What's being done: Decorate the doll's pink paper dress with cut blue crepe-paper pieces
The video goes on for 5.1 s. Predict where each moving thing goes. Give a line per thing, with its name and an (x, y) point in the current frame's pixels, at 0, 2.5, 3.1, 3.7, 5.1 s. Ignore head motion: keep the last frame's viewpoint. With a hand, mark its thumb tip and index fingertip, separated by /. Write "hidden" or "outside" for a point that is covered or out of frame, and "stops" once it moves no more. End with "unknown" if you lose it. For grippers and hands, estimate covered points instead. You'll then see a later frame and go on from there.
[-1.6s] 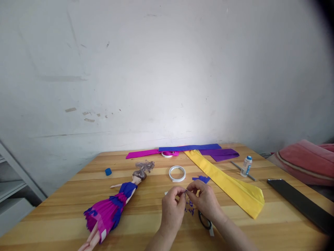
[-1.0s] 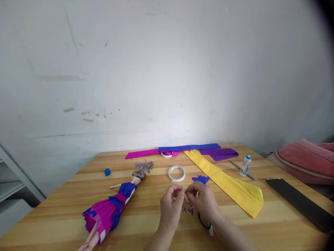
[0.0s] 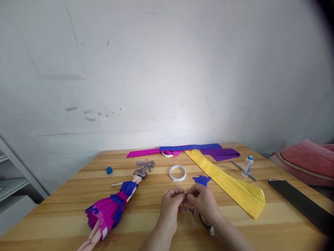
doll in pink and blue paper dress: (116, 202) (113, 209) (113, 207) (114, 207) (115, 204)
tiny blue crepe-paper cutout: (186, 195) (102, 221) (100, 221) (99, 221) hidden
left hand: (185, 195)/(184, 192) (88, 231)/(87, 223) (89, 231)/(87, 221) (87, 233)/(85, 224) (66, 245)/(57, 240)
right hand: (192, 196)/(190, 198) (108, 219)/(106, 226) (114, 229)/(100, 222) (111, 233)/(97, 219) (150, 201)/(144, 192)

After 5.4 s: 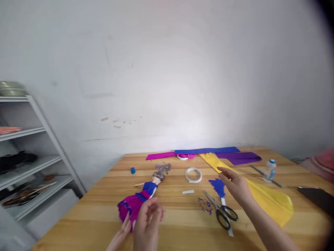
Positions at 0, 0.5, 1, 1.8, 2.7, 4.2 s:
folded blue crepe-paper piece: hidden hidden (216, 181) (207, 192) (209, 192) (204, 185)
left hand: (162, 206)/(156, 200) (206, 189)/(208, 189) (205, 189)/(207, 190) (207, 191)/(210, 188) (209, 193)/(213, 191) (205, 184)/(206, 186)
right hand: (222, 175)/(219, 171) (224, 187)/(222, 187) (219, 182)/(217, 184) (214, 192)/(211, 193) (212, 190)/(209, 190) (209, 190)/(206, 193)

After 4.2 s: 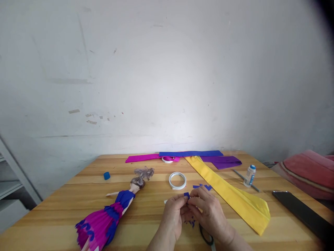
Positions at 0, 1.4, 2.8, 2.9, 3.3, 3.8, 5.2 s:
black-handled scissors: (205, 234) (191, 200) (195, 204) (195, 204) (197, 205) (199, 201) (192, 212)
folded blue crepe-paper piece: (187, 196) (181, 193) (181, 195) (181, 195) (177, 201) (174, 197) (170, 194)
left hand: (188, 195)/(190, 197) (181, 192)/(180, 190) (182, 194)/(182, 193) (181, 193)/(181, 192) (178, 190)/(180, 190) (178, 195)/(176, 191) (171, 190)/(169, 186)
right hand: (192, 202)/(189, 206) (192, 211)/(189, 202) (194, 212)/(195, 213) (195, 212)/(195, 213) (195, 212)/(193, 208) (198, 206)/(194, 199) (197, 213)/(190, 220)

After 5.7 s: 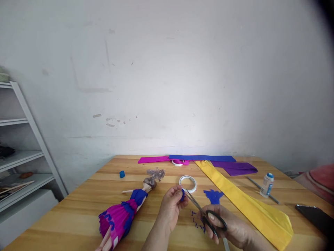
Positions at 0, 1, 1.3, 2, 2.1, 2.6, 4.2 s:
folded blue crepe-paper piece: (182, 195) (186, 196) (188, 198) (189, 198) (189, 198) (187, 196) (189, 202)
left hand: (183, 191)/(181, 188) (186, 191)/(184, 189) (188, 192)/(185, 190) (189, 193)/(187, 191) (189, 193)/(187, 191) (188, 192)/(184, 190) (187, 200)/(185, 184)
right hand: (209, 214)/(201, 223) (199, 220)/(199, 219) (204, 219)/(205, 220) (205, 216)/(206, 219) (206, 217)/(206, 220) (203, 219)/(202, 217) unknown

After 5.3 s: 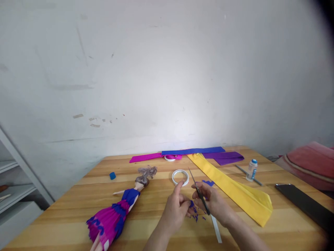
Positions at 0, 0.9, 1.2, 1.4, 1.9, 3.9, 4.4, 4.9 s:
black-handled scissors: (200, 195) (202, 188) (200, 190) (199, 192) (195, 205) hidden (201, 210) (202, 211)
folded blue crepe-paper piece: (192, 204) (191, 194) (188, 195) (182, 192) (181, 194) (183, 200) (183, 203) (185, 209)
left hand: (190, 201)/(184, 182) (193, 196)/(191, 194) (188, 193)/(187, 194) (181, 190)/(181, 191) (181, 193)/(181, 194) (183, 198)/(182, 200) (183, 201)/(183, 202) (185, 207)/(186, 208)
right hand: (197, 202)/(193, 188) (195, 191)/(197, 184) (193, 193)/(194, 186) (194, 198)/(193, 191) (192, 211)/(188, 212) unknown

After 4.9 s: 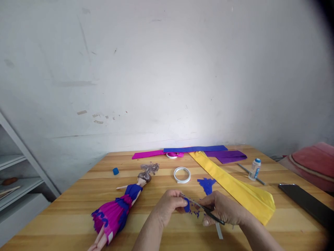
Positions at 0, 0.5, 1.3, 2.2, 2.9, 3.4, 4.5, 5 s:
black-handled scissors: (204, 208) (203, 208) (204, 209) (200, 197) (203, 187) (199, 198) (197, 201) (198, 201)
folded blue crepe-paper piece: (187, 205) (188, 206) (188, 207) (196, 211) (192, 191) (180, 184) (183, 186) (184, 186)
left hand: (187, 203)/(188, 204) (187, 204)/(188, 205) (186, 203)/(187, 205) (195, 207)/(195, 207) (194, 192)/(193, 195) (180, 184)/(180, 184) (183, 185)/(183, 188) (183, 185)/(182, 187)
right hand: (205, 229)/(202, 222) (205, 227)/(199, 221) (206, 228)/(204, 223) (198, 204)/(195, 193) (194, 190)/(196, 182) (196, 205)/(192, 201) (191, 206)/(191, 211) (193, 208)/(192, 211)

